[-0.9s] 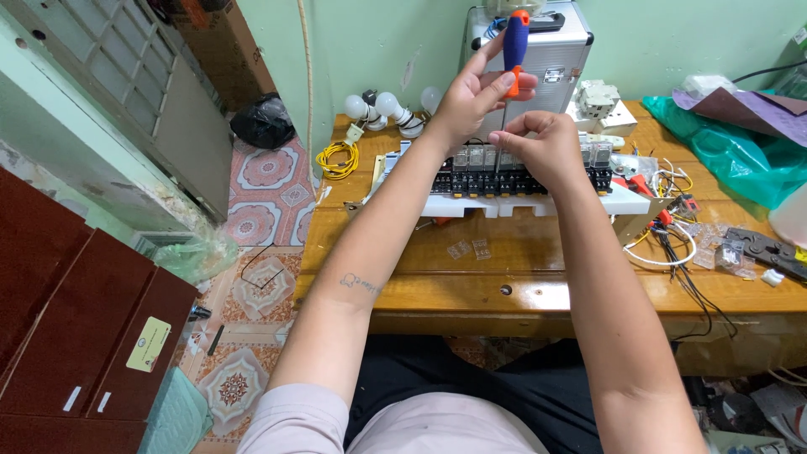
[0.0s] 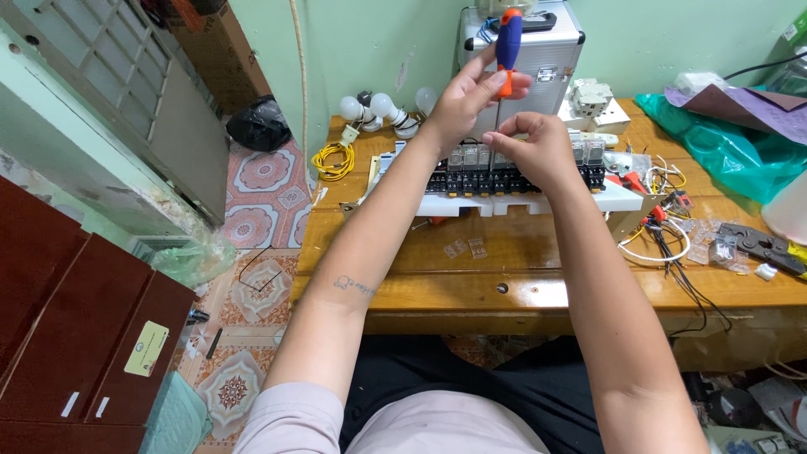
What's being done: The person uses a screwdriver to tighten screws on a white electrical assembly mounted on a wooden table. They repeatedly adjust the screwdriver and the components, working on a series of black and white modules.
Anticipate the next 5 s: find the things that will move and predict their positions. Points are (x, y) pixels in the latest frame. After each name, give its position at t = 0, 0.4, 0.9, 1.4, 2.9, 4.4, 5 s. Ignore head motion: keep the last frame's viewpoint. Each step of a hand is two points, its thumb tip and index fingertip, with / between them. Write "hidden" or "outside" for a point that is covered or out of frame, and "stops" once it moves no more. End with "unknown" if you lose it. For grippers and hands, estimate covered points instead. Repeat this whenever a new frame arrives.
left hand: (502, 75)/(512, 43) (507, 80)/(488, 35) (508, 77)/(501, 47) (493, 69)/(503, 46) (504, 80)/(494, 39) (516, 80)/(506, 43) (511, 85)/(486, 31)

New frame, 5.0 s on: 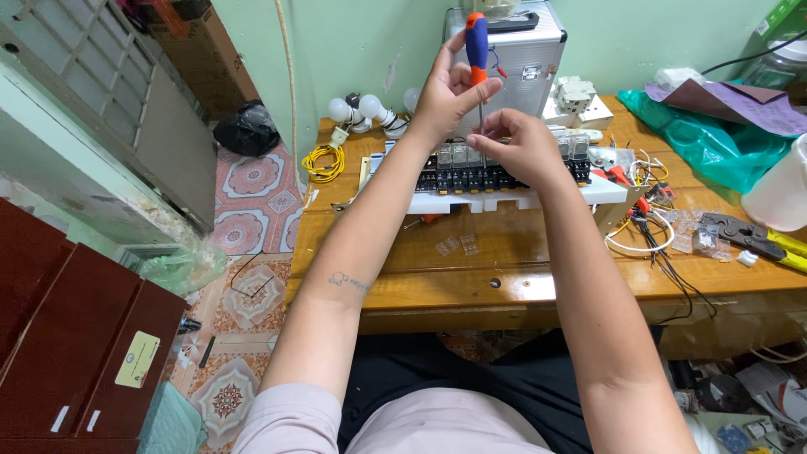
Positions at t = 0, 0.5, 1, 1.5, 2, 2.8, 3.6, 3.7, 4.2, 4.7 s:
left hand: (497, 84)/(471, 31) (497, 87)/(467, 32) (495, 85)/(478, 38) (489, 80)/(484, 38) (494, 81)/(496, 52) (488, 88)/(502, 59) (466, 67)/(475, 31) (474, 67)/(469, 21) (486, 72)/(470, 24) (478, 71)/(458, 21)
right hand: (468, 141)/(479, 137) (481, 138)/(469, 131) (480, 137)/(470, 132) (491, 138)/(471, 132) (480, 130)/(483, 138) (468, 151)/(477, 146) stops

